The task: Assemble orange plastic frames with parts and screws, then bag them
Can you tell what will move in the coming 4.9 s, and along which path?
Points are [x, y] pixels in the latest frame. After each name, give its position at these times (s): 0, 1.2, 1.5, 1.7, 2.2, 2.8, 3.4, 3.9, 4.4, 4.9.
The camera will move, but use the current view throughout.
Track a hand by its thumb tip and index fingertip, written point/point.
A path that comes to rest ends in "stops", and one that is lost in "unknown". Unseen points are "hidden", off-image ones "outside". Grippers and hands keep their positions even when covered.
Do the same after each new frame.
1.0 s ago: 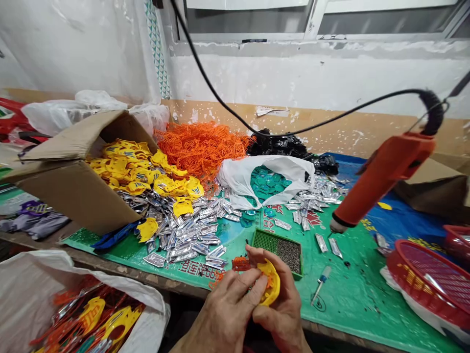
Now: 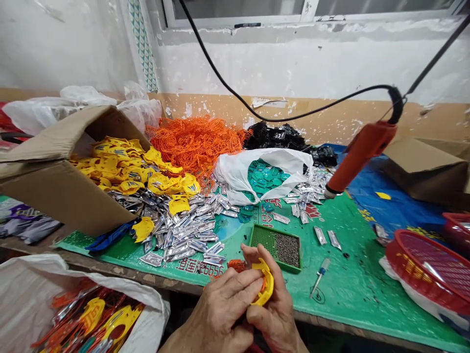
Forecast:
orange toy frame with yellow cover and teal roof: [256, 279] [230, 310] [228, 311] [231, 311] [229, 310] [231, 307] [233, 310] [229, 310] [228, 303] [228, 293]
left hand: [244, 306]/[271, 286] [233, 266]/[242, 274] [233, 266]/[243, 274] [232, 265]/[243, 272] [233, 267]/[243, 269] [232, 266]/[243, 271] [239, 275]/[246, 276] [242, 282]/[249, 278] [240, 275]/[244, 278] [238, 270]/[240, 275]
right hand: [255, 312]/[262, 252] [236, 274]/[239, 266] [234, 273]/[235, 265] [237, 270]/[235, 260] [232, 278]/[231, 255] [235, 284]/[232, 266] [240, 280]/[235, 261] [241, 279]/[243, 256] [361, 219]/[388, 209] [266, 263]/[262, 257]

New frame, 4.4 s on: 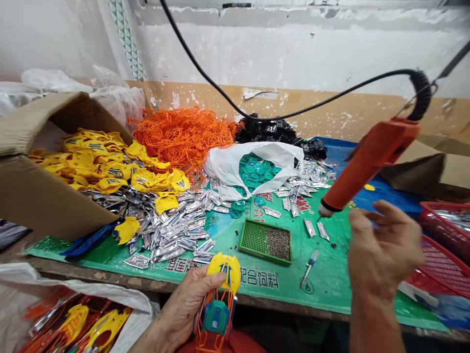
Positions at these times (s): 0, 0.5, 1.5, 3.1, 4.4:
orange toy frame with yellow cover and teal roof: [217, 304] [217, 294] [221, 286] [229, 293] [232, 294]
orange electric screwdriver: [367, 164] [367, 164] [367, 164] [367, 164] [297, 184]
left hand: [230, 274]/[235, 277] [228, 269]/[230, 274] [233, 265]/[236, 271] [241, 267]/[243, 276] [245, 267]/[245, 275]
right hand: [350, 213]/[376, 202] [258, 259]/[254, 253] [268, 258]/[270, 248] [356, 207]/[397, 189] [271, 195]/[279, 187]

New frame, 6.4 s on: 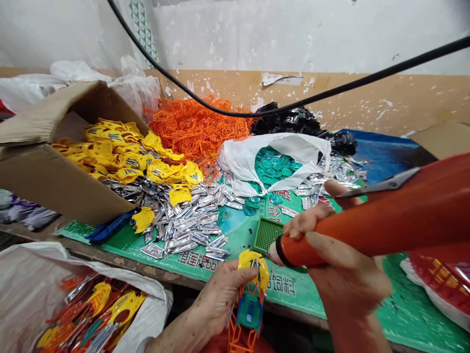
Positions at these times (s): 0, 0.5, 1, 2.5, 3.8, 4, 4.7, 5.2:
orange toy frame with yellow cover and teal roof: [249, 302] [248, 302] [249, 305] [247, 312] [245, 296] [245, 296] [247, 297] [248, 299]
orange electric screwdriver: [386, 221] [362, 224] [366, 232] [387, 262] [343, 197] [343, 198] [342, 197] [398, 226]
left hand: [264, 271]/[263, 274] [263, 267]/[264, 271] [262, 271]/[262, 275] [262, 277]/[259, 280] [255, 267]/[254, 272] [255, 266]/[254, 270] [256, 265]/[255, 269] [255, 263]/[254, 266]
right hand: [309, 232]/[331, 197] [287, 232]/[304, 199] [283, 238]/[302, 209] [278, 252]/[303, 215] [299, 204]/[305, 206] [300, 205]/[305, 206] [300, 204]/[309, 201] [318, 236]/[339, 203]

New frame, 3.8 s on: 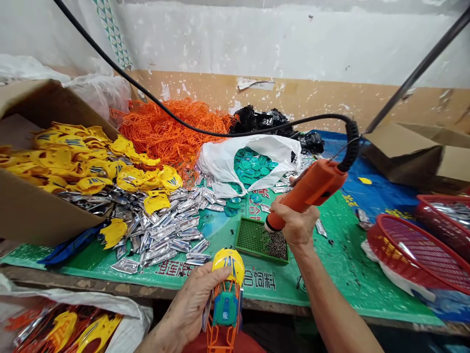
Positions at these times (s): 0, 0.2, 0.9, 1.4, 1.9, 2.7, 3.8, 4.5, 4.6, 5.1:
orange toy frame with yellow cover and teal roof: [225, 299] [226, 299] [227, 299] [229, 301] [228, 300] [228, 300] [226, 305] [227, 304] [227, 304] [228, 311]
orange electric screwdriver: [307, 192] [307, 193] [306, 192] [341, 212] [330, 222] [331, 229] [331, 197] [317, 200] stops
left hand: [235, 268]/[235, 272] [234, 266]/[235, 271] [235, 265]/[236, 270] [235, 264]/[234, 267] [233, 262]/[233, 265] [233, 262]/[233, 266] [235, 264]/[235, 271] [236, 265]/[237, 272] [236, 266]/[238, 272] [231, 273]/[239, 282]
right hand: [272, 202]/[278, 202] [273, 202]/[278, 203] [273, 201]/[281, 198] [283, 230]/[297, 198] [267, 242]/[282, 196] [262, 247]/[279, 207] [281, 209]/[291, 204] [277, 209]/[286, 208] stops

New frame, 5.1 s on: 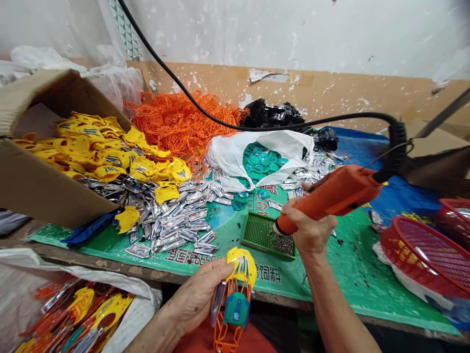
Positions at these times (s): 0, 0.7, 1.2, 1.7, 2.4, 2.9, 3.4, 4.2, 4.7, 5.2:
orange toy frame with yellow cover and teal roof: [235, 299] [235, 300] [234, 300] [233, 300] [231, 303] [227, 306] [202, 283] [188, 283] [97, 349] [64, 343]
orange electric screwdriver: [328, 198] [345, 227] [335, 224] [337, 227] [336, 242] [355, 220] [354, 128] stops
left hand: [239, 263]/[246, 273] [238, 258]/[245, 267] [239, 260]/[244, 268] [240, 262]/[243, 270] [237, 263]/[239, 272] [232, 265]/[233, 273] [220, 260]/[220, 264] [169, 273]/[201, 274] outside/[105, 324] [92, 340]/[92, 314]
right hand: [285, 204]/[293, 204] [297, 238]/[317, 191] [274, 239]/[293, 200] [267, 242]/[283, 205] [256, 252]/[275, 211] [284, 234]/[305, 190] [256, 237]/[269, 203] [211, 246]/[211, 244] unknown

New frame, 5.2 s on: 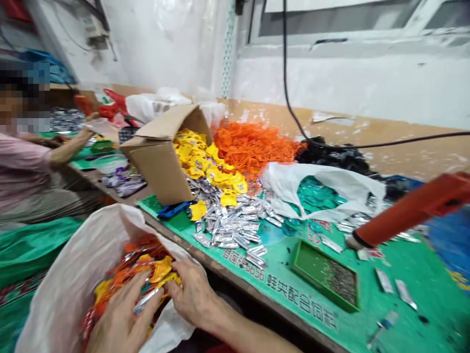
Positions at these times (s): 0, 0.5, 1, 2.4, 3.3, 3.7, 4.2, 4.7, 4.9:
orange plastic lattice frame: hidden hidden hidden [253, 196] [273, 241] [281, 239] [286, 252] [272, 263] [273, 255]
teal plastic roof piece: hidden [290, 226] hidden [299, 226] [292, 226] [297, 229] [296, 247] [284, 260] [286, 261]
left hand: [167, 293]/[165, 273] [266, 280]/[269, 279] [236, 196]/[231, 190] [260, 179]/[258, 172] [266, 245]/[273, 229] [272, 242]/[281, 242] [288, 236]/[287, 234] [281, 255]/[284, 257] [279, 257]/[281, 264]
right hand: [170, 282]/[164, 272] [290, 229]/[291, 224] unknown

